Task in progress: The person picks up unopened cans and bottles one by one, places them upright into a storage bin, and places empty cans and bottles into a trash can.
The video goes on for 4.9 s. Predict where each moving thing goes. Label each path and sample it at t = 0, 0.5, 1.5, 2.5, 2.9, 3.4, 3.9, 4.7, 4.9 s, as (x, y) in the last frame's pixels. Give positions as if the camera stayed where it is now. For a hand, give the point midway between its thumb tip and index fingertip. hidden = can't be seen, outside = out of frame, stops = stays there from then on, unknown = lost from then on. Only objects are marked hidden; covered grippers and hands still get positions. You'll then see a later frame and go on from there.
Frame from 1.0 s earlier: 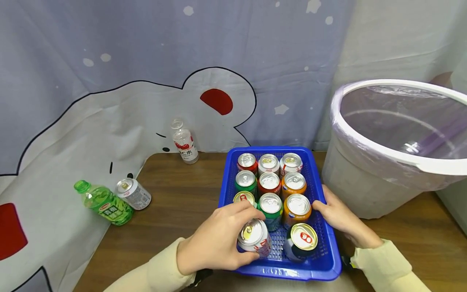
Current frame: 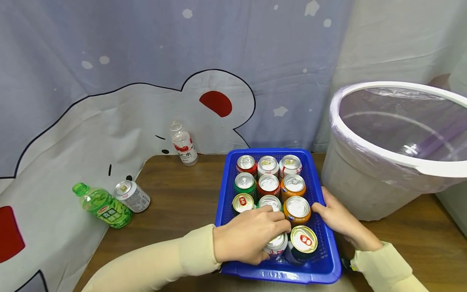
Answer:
silver-white can with gray print: (133, 196) (133, 196) (133, 196) (133, 196) (138, 199) (141, 200) (141, 199) (153, 193) (158, 190)
left hand: (276, 241) (275, 237) (275, 241) (194, 183) (163, 175) (146, 182) (138, 187) (153, 185) (157, 182)

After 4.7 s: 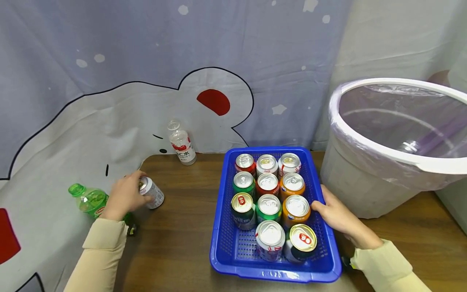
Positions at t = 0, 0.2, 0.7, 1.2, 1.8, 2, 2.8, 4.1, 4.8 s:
silver-white can with gray print: (150, 193) (156, 191) (166, 186) (169, 186) (192, 194) (203, 207) (238, 237) (241, 238) (241, 238)
left hand: (151, 185) (155, 182) (164, 180) (167, 181) (189, 189) (200, 203) (239, 234) (243, 235) (243, 236)

